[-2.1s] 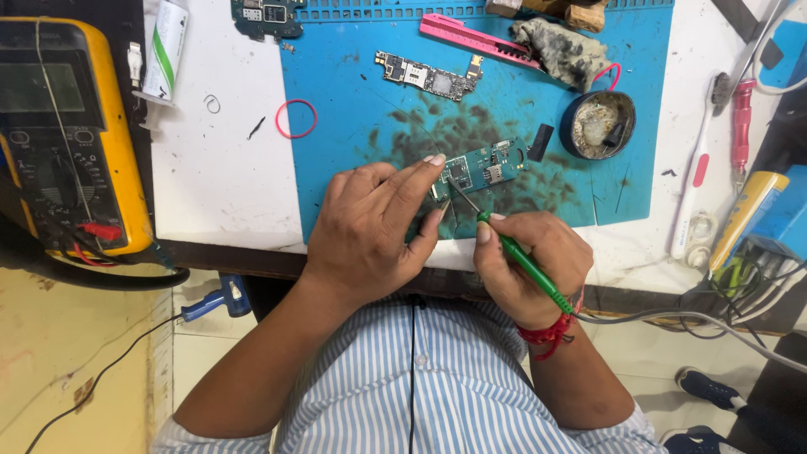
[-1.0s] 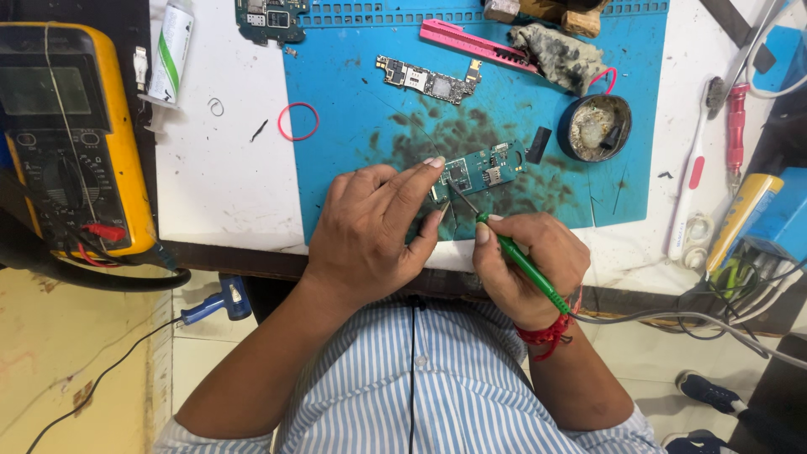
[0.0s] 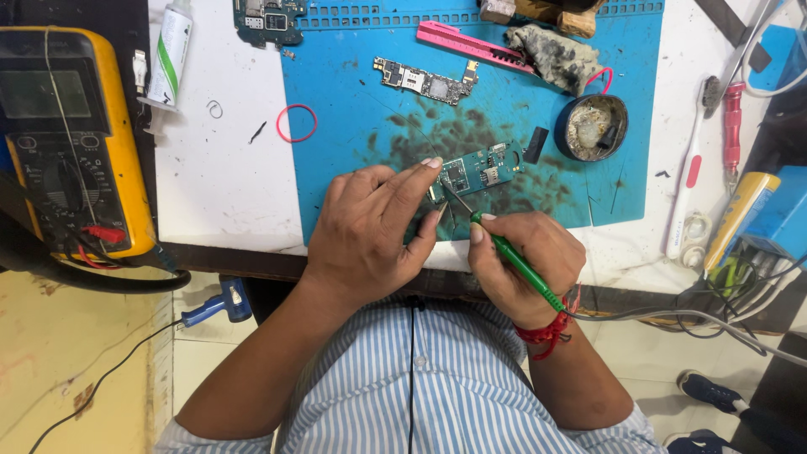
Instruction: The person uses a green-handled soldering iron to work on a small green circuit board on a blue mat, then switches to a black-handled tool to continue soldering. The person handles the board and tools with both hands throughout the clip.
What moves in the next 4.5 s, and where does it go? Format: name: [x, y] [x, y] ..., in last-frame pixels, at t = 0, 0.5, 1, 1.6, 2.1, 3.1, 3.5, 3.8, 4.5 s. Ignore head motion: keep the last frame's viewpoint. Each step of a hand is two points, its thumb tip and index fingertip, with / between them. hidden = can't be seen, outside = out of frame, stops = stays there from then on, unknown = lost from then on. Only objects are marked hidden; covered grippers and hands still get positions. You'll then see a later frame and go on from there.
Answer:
right hand: [475, 227]/[490, 224] [476, 225]/[492, 225] [495, 216]/[508, 213] [484, 219]/[500, 221] [486, 213]/[502, 215] [478, 214]/[494, 217] stops

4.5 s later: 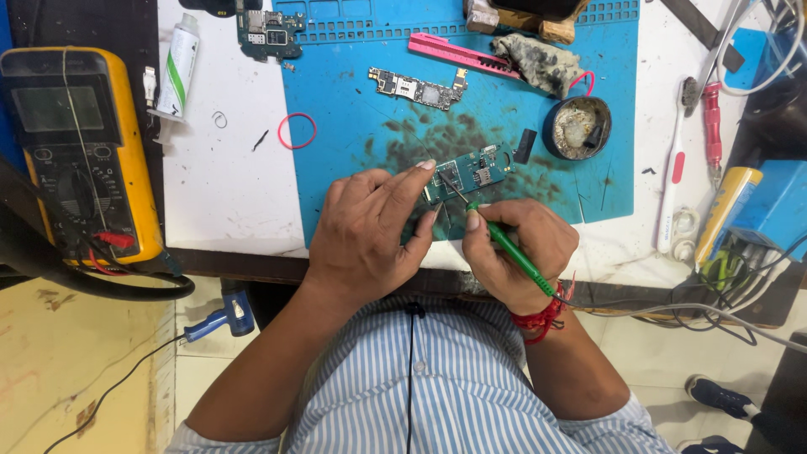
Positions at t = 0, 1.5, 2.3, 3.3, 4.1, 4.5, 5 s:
green-handled soldering iron: [498, 236] [535, 258] [585, 162] [476, 221] [529, 233] stops
small green circuit board: [464, 172] [441, 206] [438, 190] [435, 187] stops
left hand: [431, 217]/[428, 162] [430, 180]/[418, 138] [436, 221]/[431, 172] [437, 216]/[428, 182] [438, 221]/[436, 191] stops
right hand: [472, 215]/[489, 214] [514, 220]/[519, 186] [563, 149]/[572, 143] [462, 218]/[455, 201] [508, 215]/[521, 213] [503, 215]/[516, 213] [501, 218]/[514, 216]

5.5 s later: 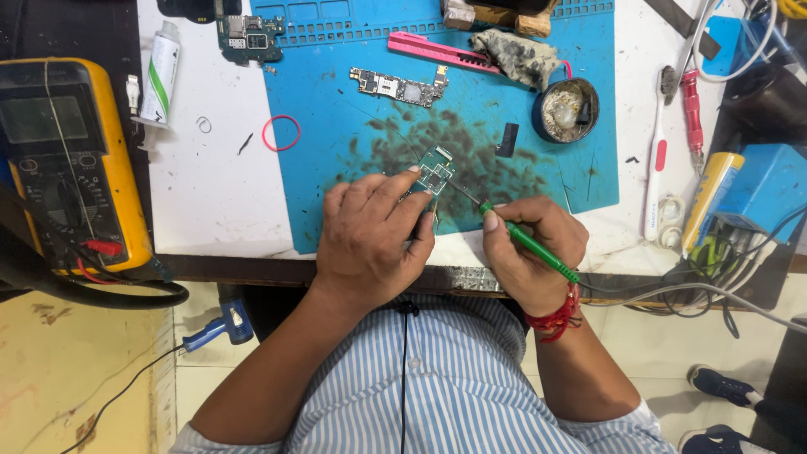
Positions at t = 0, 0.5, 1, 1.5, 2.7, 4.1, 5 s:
green-handled soldering iron: [513, 231] [517, 227] [521, 215] [518, 229] [511, 227] [508, 221] [510, 218]
left hand: [427, 219]/[424, 193] [430, 217]/[426, 191] [423, 219]/[421, 180] [425, 216]/[423, 174] stops
right hand: [492, 212]/[502, 213] [498, 206]/[510, 205] [498, 207]/[511, 188] [498, 212]/[509, 211] [489, 211]/[500, 209] [486, 205]/[496, 202] [488, 201]/[499, 196]

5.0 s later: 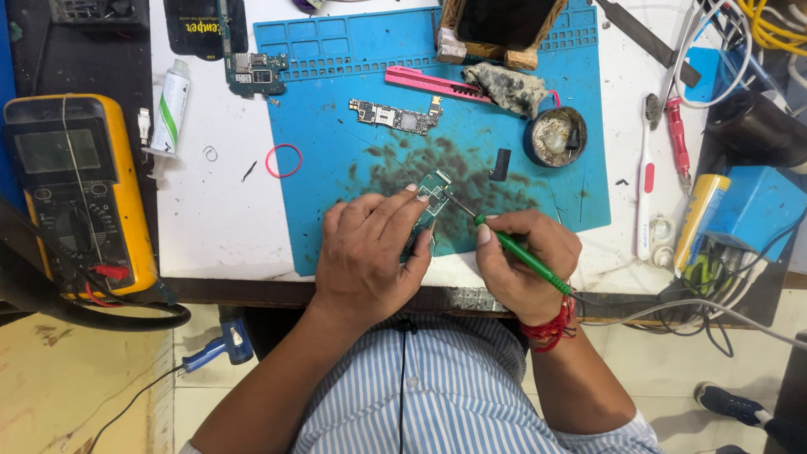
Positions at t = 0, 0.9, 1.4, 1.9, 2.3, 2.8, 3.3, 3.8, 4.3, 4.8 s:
right hand: [485, 225]/[495, 221] [487, 226]/[495, 225] [490, 228]/[499, 228] [491, 230]/[500, 230] [491, 226]/[502, 227] [483, 237]/[495, 236] [481, 242]/[491, 240] [483, 235]/[493, 233] [486, 231]/[496, 231] [489, 229]/[498, 229]

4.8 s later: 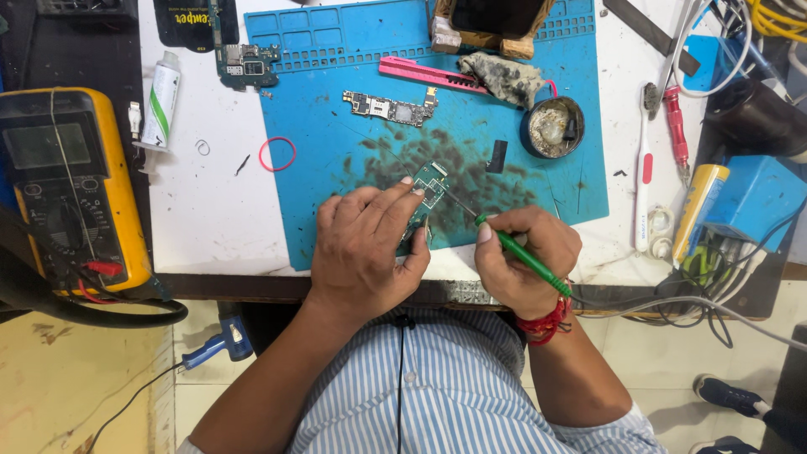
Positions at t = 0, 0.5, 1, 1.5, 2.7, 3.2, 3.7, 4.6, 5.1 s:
left hand: [420, 233]/[416, 193] [421, 232]/[417, 192] [421, 232]/[417, 192] [420, 231]/[418, 192] [421, 231]/[420, 192] [417, 233]/[422, 191] [403, 229]/[418, 191] [412, 235]/[418, 210] [410, 234]/[417, 211]

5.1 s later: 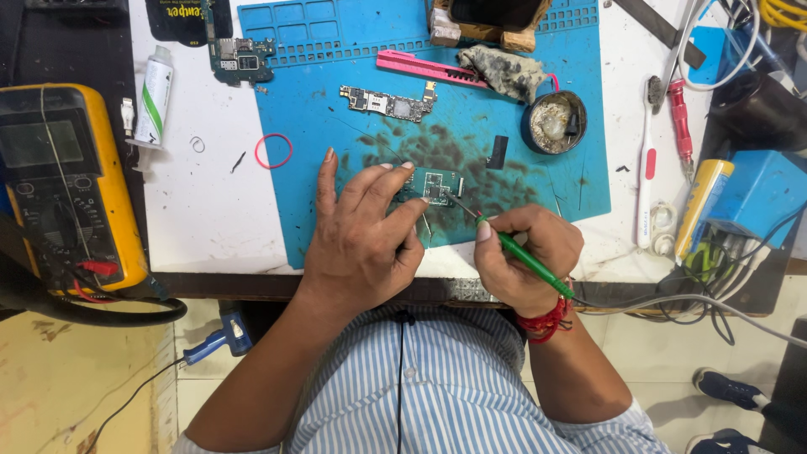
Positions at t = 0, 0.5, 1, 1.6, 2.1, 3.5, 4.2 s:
green-handled soldering iron: [509, 243] [513, 243] [515, 240] [587, 166] [578, 160] [529, 232] [515, 233]
left hand: [410, 230]/[417, 206] [410, 230]/[420, 206] outside [526, 400]/[519, 376] [420, 220]/[410, 195] [418, 219]/[422, 192] [420, 220]/[422, 192]
right hand: [487, 223]/[498, 226] [492, 221]/[503, 227] [495, 218]/[506, 224] [557, 159]/[582, 126] [549, 156]/[566, 132] [502, 215]/[502, 203] [485, 217]/[493, 210]

